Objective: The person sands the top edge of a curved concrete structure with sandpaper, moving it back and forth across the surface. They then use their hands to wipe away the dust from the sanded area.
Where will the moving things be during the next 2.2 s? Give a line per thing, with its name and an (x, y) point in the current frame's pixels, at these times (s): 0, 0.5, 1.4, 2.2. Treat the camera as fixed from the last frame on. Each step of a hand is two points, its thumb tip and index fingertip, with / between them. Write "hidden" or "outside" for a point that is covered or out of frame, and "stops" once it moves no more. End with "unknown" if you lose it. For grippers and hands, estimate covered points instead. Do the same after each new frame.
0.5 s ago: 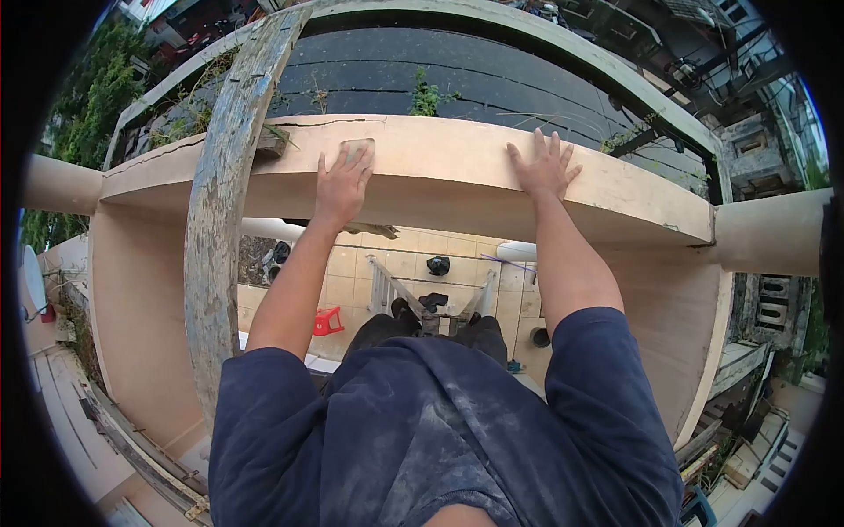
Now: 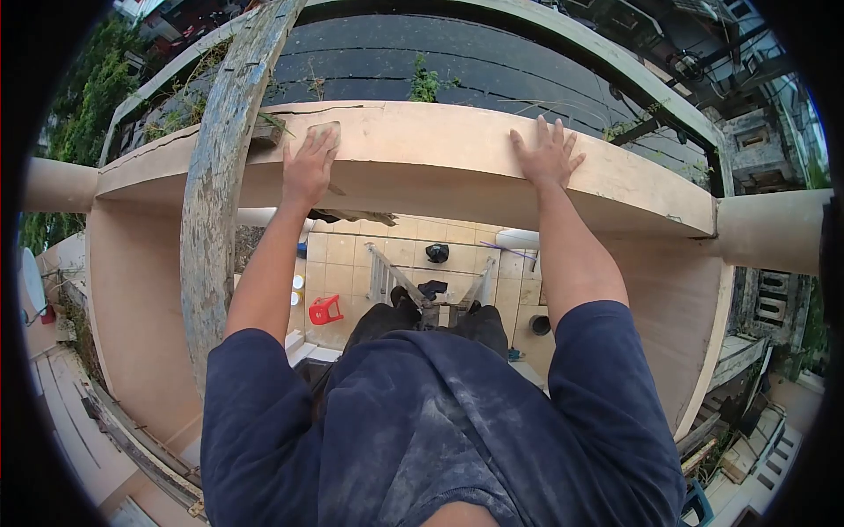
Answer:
small piece of sandpaper: (324, 134) (356, 151) (308, 136) (379, 143)
left hand: (338, 156)/(340, 135) (367, 175)/(371, 153) (322, 154)/(319, 133) (385, 171)/(391, 148)

